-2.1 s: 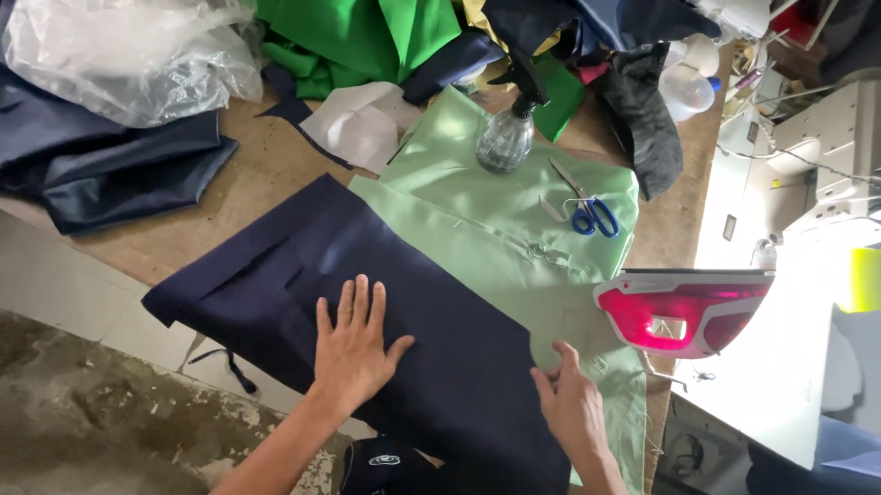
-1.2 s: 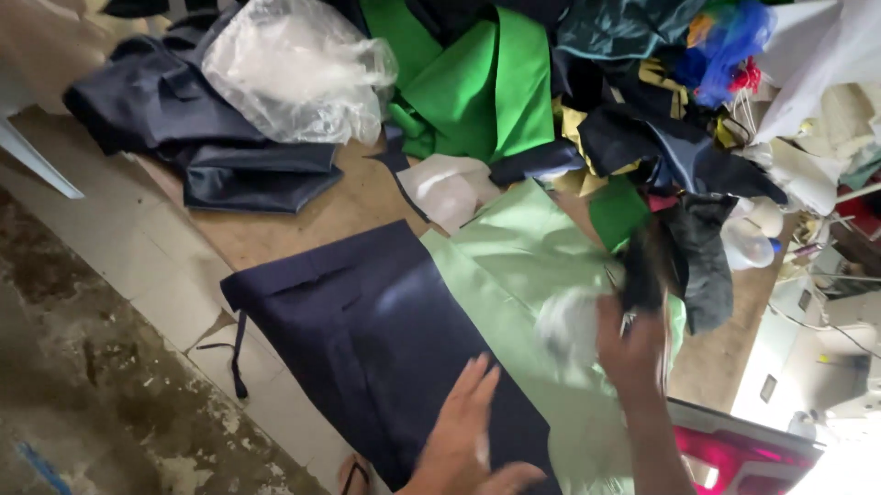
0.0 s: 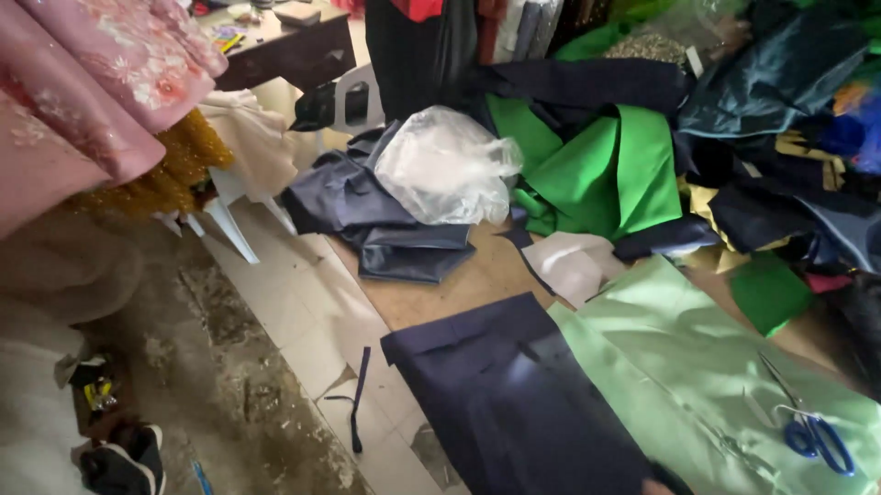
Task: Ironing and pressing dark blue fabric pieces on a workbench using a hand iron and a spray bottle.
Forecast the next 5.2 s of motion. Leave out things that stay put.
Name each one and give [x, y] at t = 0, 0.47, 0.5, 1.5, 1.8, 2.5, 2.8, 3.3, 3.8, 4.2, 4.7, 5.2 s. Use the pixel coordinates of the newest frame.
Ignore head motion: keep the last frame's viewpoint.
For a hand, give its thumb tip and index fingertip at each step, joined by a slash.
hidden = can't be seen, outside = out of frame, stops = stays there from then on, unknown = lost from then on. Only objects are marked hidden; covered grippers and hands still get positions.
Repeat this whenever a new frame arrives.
dark blue fabric piece: [516, 406] [516, 406] [516, 406] [516, 406] [516, 406] [537, 431] [560, 433] [568, 441] [554, 438] [567, 440] [571, 452] [574, 452]
clear spray bottle with black trigger: [669, 481] outside outside [584, 266] stops
pink and white iron: outside outside outside [799, 484] [745, 453] [672, 380] [670, 361] [726, 446] [651, 344] [663, 344] [724, 423] [728, 436]
right hand: [620, 454]/[623, 490] outside outside outside/[747, 489] [713, 494]/[707, 463] [638, 422]/[642, 399] [613, 388]/[616, 369] [686, 479]/[689, 455] [604, 381]/[605, 363] [596, 368]/[598, 353] [665, 456]/[674, 443] [686, 478]/[689, 457]

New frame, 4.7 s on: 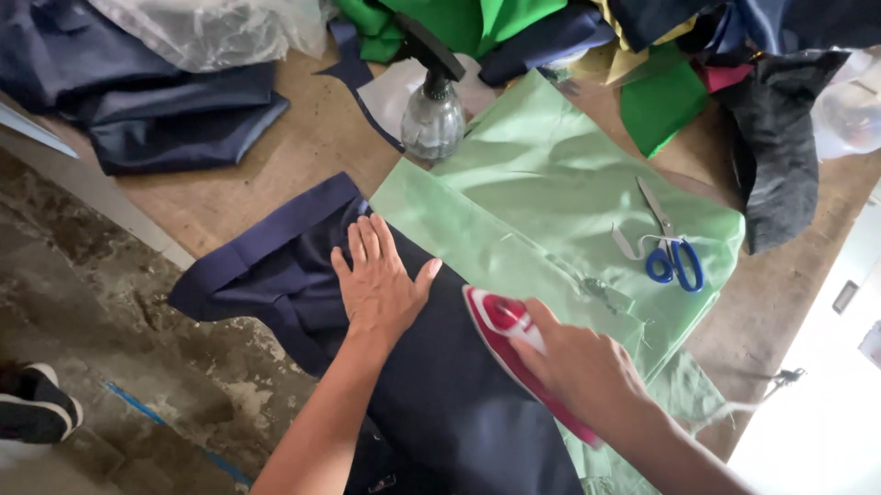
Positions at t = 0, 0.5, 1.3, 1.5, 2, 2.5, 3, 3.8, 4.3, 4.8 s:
dark blue fabric piece: [420, 351] [422, 351] [408, 343] [404, 335] [389, 326] [386, 329] [391, 335] [402, 337] stops
pink and white iron: [527, 355] [546, 368] [484, 311] [455, 278] [446, 270] [422, 250] [450, 264] [553, 380] [563, 390] [541, 361]
left hand: [438, 261]/[373, 217] [439, 262]/[373, 216] [365, 259]/[354, 206] [363, 263]/[354, 205] [333, 200]/[319, 201] [320, 204]/[310, 204] [324, 207]/[312, 208] [319, 206]/[303, 205] [316, 207]/[297, 219] [309, 210]/[290, 223]
right hand: [514, 339]/[529, 317] [534, 356]/[544, 328] [469, 297]/[483, 274] [434, 263]/[448, 238] [419, 246]/[434, 222] [396, 226]/[412, 205] [421, 239]/[439, 223] [540, 363]/[555, 348] [550, 382]/[563, 353] [523, 354]/[534, 331]

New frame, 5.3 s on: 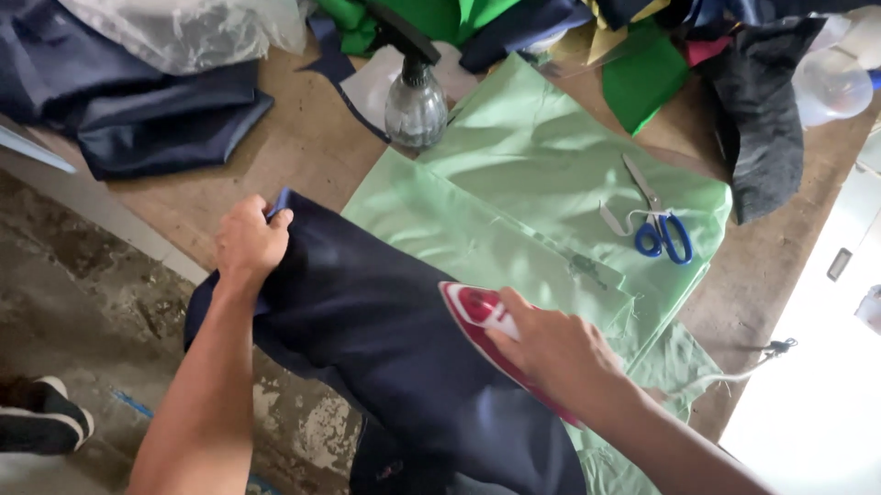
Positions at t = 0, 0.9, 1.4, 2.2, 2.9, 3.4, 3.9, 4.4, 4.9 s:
dark blue fabric piece: [388, 337] [389, 339] [387, 343] [395, 347] stops
pink and white iron: [507, 342] [518, 347] [480, 313] [398, 263] [504, 339] [466, 312] [417, 291] [516, 348] [493, 333]
left hand: [285, 213]/[268, 225] [275, 221]/[259, 235] [271, 236]/[259, 237] [264, 261]/[253, 268] [257, 260]/[247, 271] [254, 265]/[246, 273] stops
right hand: [489, 330]/[508, 313] [500, 335]/[515, 317] [461, 305]/[472, 277] [355, 260]/[365, 233] [482, 332]/[496, 311] [435, 309]/[449, 286] [379, 283]/[392, 258] [496, 342]/[514, 321] [468, 323]/[483, 302]

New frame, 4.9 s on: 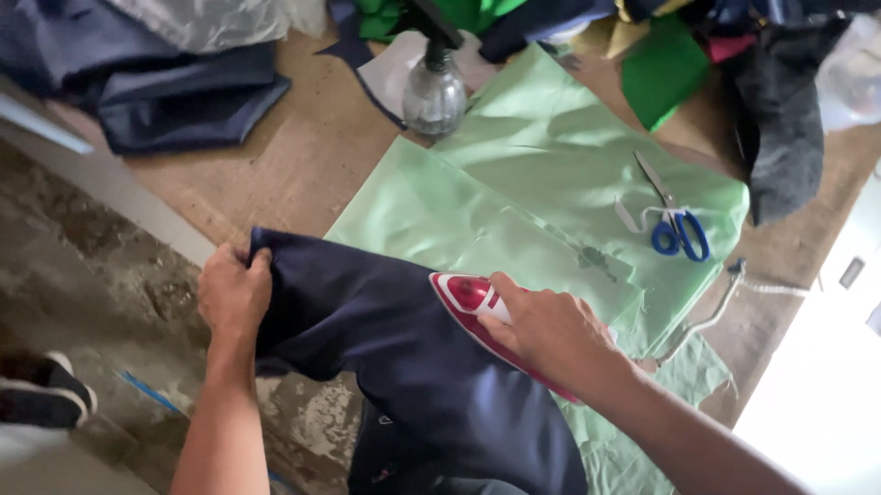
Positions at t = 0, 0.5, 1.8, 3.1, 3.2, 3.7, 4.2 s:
dark blue fabric piece: [406, 344] [408, 335] [403, 321] [440, 342] [439, 345] [434, 353] [416, 350]
pink and white iron: [504, 327] [561, 377] [663, 344] stops
left hand: [264, 250]/[253, 255] [263, 241]/[247, 250] [432, 315]/[449, 266] [447, 344]/[476, 304] [444, 354]/[473, 308] [437, 364]/[468, 314] [407, 316]/[423, 255]
right hand: [481, 314]/[496, 295] [547, 363]/[562, 343] [544, 411]/[572, 419] [442, 359]/[497, 320] [439, 365]/[496, 324] [514, 417]/[604, 390] [400, 346]/[466, 296]

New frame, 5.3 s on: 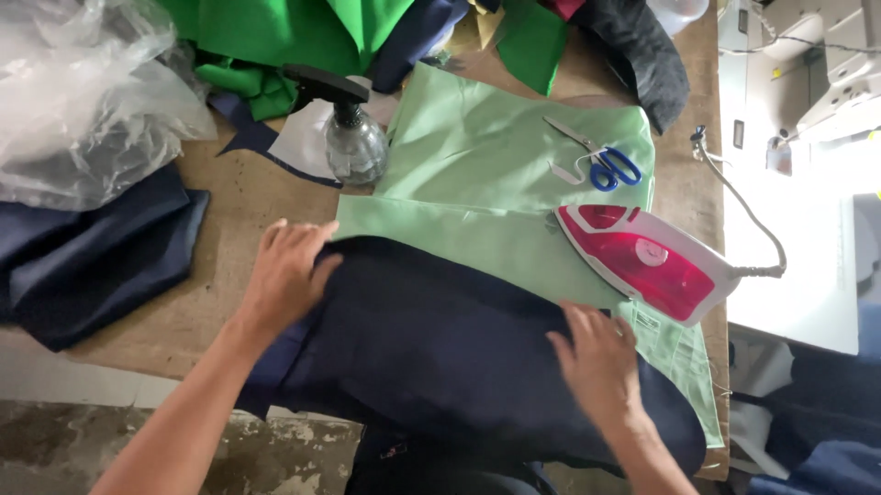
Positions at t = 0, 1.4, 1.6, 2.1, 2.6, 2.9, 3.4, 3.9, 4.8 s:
dark blue fabric piece: [461, 351] [437, 367] stops
pink and white iron: [647, 261] [539, 349] [503, 326] [433, 302] [436, 301] [470, 305] [418, 297] [479, 305] [424, 298]
left hand: [338, 260]/[335, 228] [337, 267]/[336, 275] [331, 286]/[327, 303] [324, 292]/[320, 306] [325, 293]/[321, 307] stops
right hand: [549, 334]/[561, 305] [534, 340]/[521, 306] [492, 323]/[484, 287] [422, 295]/[424, 267] [428, 293]/[426, 265] [465, 298]/[461, 270] [410, 292]/[412, 263] [477, 298]/[472, 266] [425, 289]/[426, 261]

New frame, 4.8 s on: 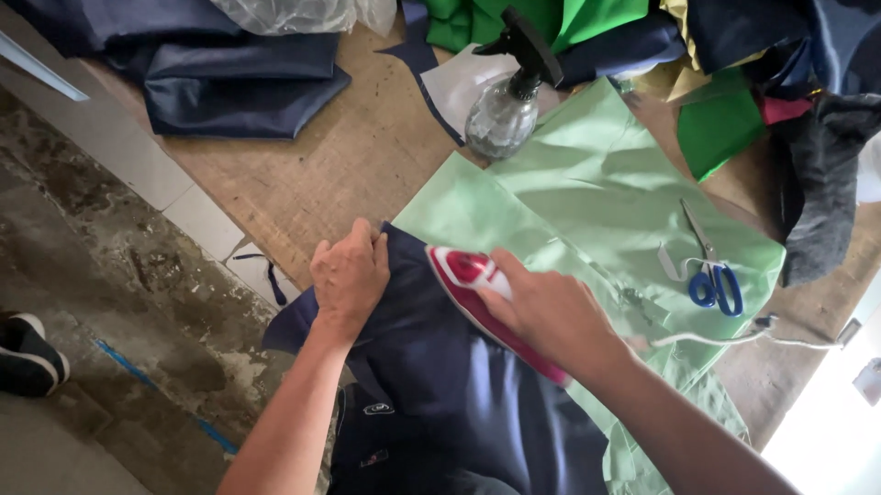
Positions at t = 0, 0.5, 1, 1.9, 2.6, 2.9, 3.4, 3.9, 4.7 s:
dark blue fabric piece: [440, 368] [445, 375] [438, 376] [437, 376] [465, 406] [466, 402] [625, 189] [543, 282] [543, 282]
pink and white iron: [496, 307] [541, 345] [515, 338] [582, 410] [724, 400] [757, 456] stops
left hand: [382, 238]/[371, 249] [379, 237]/[370, 249] [375, 241]/[364, 254] [367, 244]/[358, 255] [360, 253]/[349, 264] [377, 240]/[364, 243] outside [352, 256]/[380, 240] [451, 348]/[456, 281]
right hand: [483, 292]/[496, 267] [511, 319]/[525, 294] [499, 314]/[513, 289] [560, 393]/[574, 362] [676, 357]/[722, 312] [562, 443]/[600, 392] outside [544, 411]/[564, 384] [722, 418]/[785, 401]

